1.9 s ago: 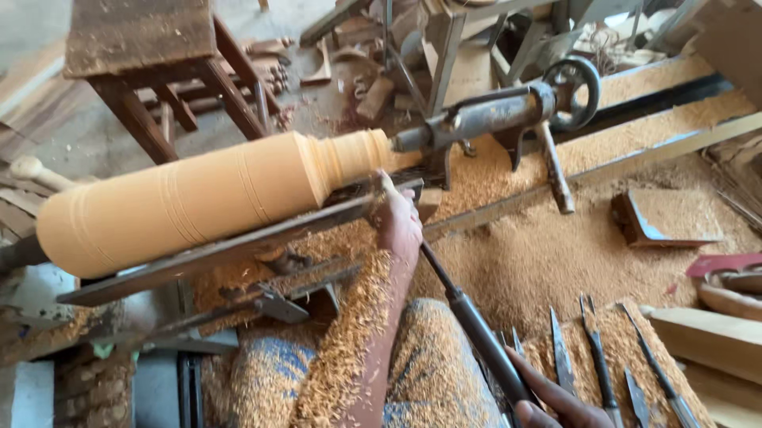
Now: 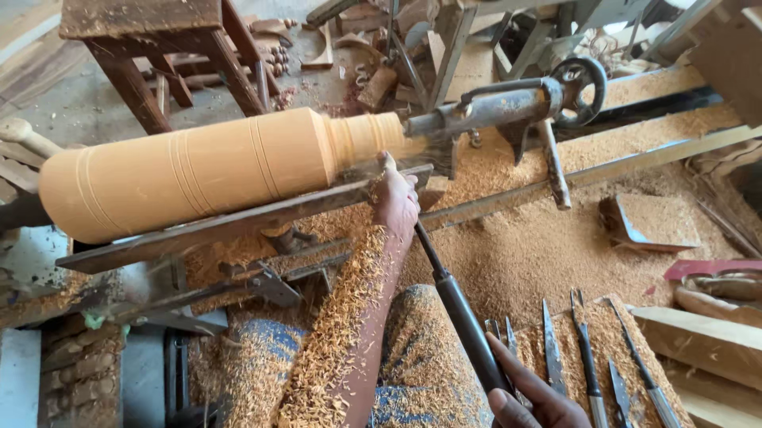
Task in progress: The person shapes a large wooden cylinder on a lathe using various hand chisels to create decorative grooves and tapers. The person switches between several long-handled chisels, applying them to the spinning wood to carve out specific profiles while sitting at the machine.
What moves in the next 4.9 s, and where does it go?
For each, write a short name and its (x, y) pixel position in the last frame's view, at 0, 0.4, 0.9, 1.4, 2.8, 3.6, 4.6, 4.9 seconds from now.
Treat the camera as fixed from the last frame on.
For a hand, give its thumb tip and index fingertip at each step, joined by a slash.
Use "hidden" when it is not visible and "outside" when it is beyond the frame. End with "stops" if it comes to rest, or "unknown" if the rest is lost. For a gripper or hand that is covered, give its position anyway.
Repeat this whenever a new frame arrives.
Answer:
long gouge with black handle: (449, 289) (451, 287) (452, 294) (447, 294) (435, 298) (437, 291) (429, 295) (425, 303)
left hand: (380, 154)/(401, 168) (386, 151)/(404, 176) (375, 154)/(403, 179) (373, 156)/(401, 182) (363, 155)/(394, 183) (364, 157)/(395, 184) (355, 159)/(383, 182) (354, 161)/(384, 186)

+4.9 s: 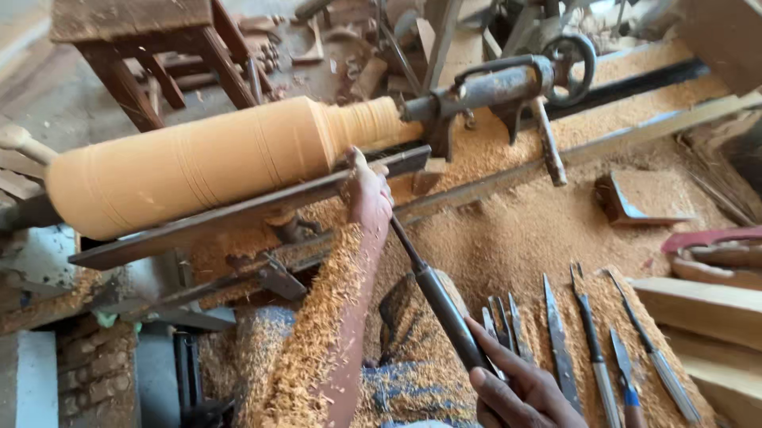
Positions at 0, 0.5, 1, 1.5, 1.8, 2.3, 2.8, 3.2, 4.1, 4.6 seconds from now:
long gouge with black handle: (426, 278) (427, 283) (421, 271) (420, 281) (416, 278) (423, 283) (423, 272) (465, 302) (594, 344) (580, 373)
left hand: (348, 146)/(379, 169) (347, 148)/(382, 172) (343, 147)/(379, 170) (342, 145)/(378, 171) (343, 147)/(374, 173) (341, 150)/(371, 175) (339, 147)/(371, 174) (390, 156)/(413, 177) (378, 289)/(373, 287) (411, 297)/(408, 294)
right hand: (475, 375)/(469, 332) (475, 379)/(468, 330) (473, 374)/(464, 330) (459, 379)/(463, 336) (457, 375)/(458, 330) (469, 376)/(462, 333) (474, 363)/(462, 321) (487, 377)/(485, 346) (562, 387)/(590, 343) (406, 369)/(384, 342)

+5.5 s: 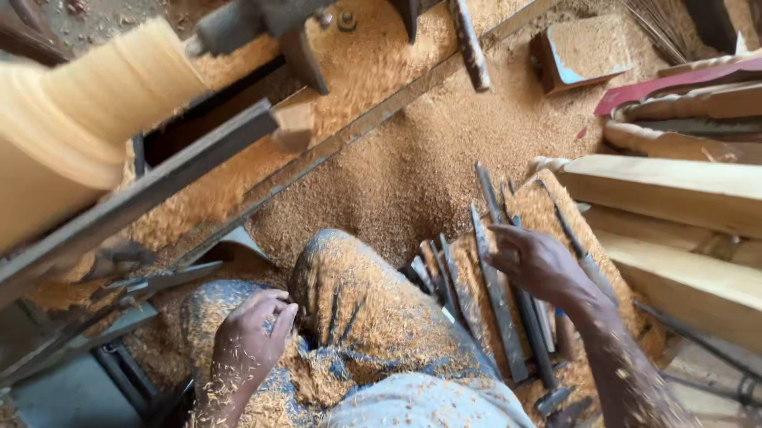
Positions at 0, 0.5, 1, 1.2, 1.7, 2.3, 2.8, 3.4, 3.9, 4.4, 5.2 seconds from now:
flat dark skew chisel: hidden hidden hidden hidden (453, 311) (545, 289) (332, 342) (247, 262) (243, 268) (239, 279) (254, 251)
short wide-bladed chisel: hidden (475, 325) (469, 330) (491, 334) (474, 351) stops
left hand: (291, 309)/(283, 315) (221, 404)/(219, 392) (217, 418)/(219, 409) (220, 422)/(222, 412) (251, 421)/(252, 414) (433, 412)/(415, 356) (257, 262)/(285, 266) (126, 192)/(172, 178) (100, 171)/(183, 169) (122, 161)/(192, 172) (93, 183)/(175, 172)
right hand: (487, 257)/(492, 225) (445, 278)/(444, 260) (470, 334)/(473, 309) (482, 332)/(492, 306) (421, 275)/(426, 262) (573, 239)/(575, 236) (378, 384)/(367, 297) (255, 308)/(237, 252) (236, 314)/(226, 256) (225, 328)/(226, 265) (259, 287)/(240, 237)

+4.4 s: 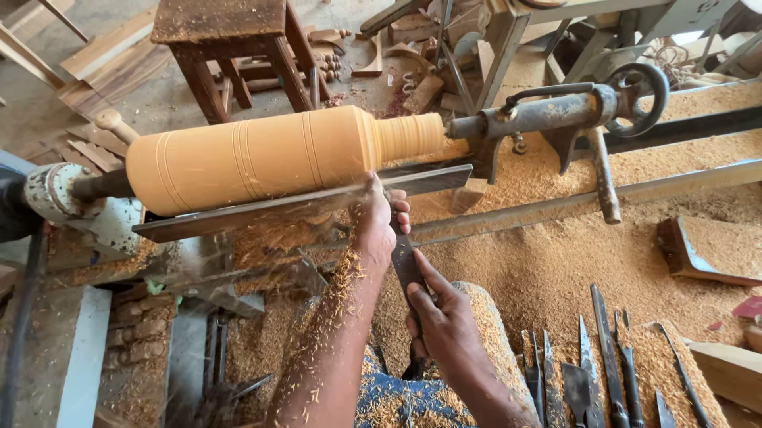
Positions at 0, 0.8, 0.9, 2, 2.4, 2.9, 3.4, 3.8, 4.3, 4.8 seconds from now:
flat dark skew chisel: (408, 271) (432, 254) (432, 254) (410, 266) (418, 256) (420, 252) (399, 263) (431, 248) (419, 254) (419, 259)
right hand: (412, 288)/(418, 252) (446, 271)/(436, 238) (446, 271)/(436, 238) (411, 285)/(415, 252) (430, 277)/(429, 241) (429, 267)/(427, 237) (403, 290)/(414, 253) (445, 271)/(441, 237) (424, 275)/(426, 241) (432, 277)/(433, 243)

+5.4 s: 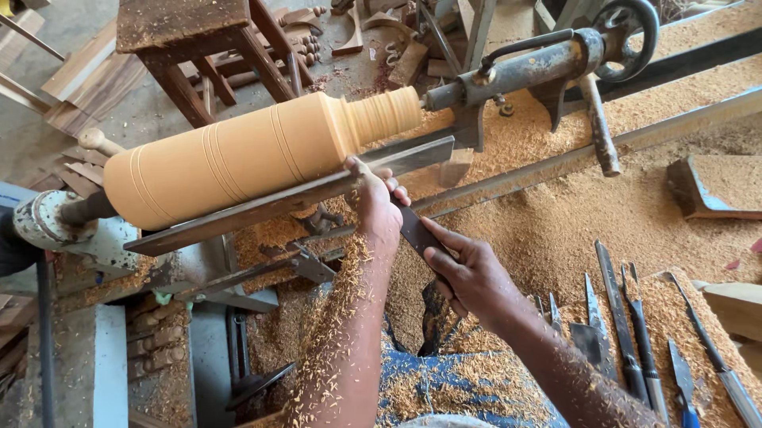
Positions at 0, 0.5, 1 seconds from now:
flat dark skew chisel: (419, 235) (405, 245) (401, 241)
right hand: (426, 252)/(420, 220) (406, 262)/(408, 228) (403, 271)/(409, 232)

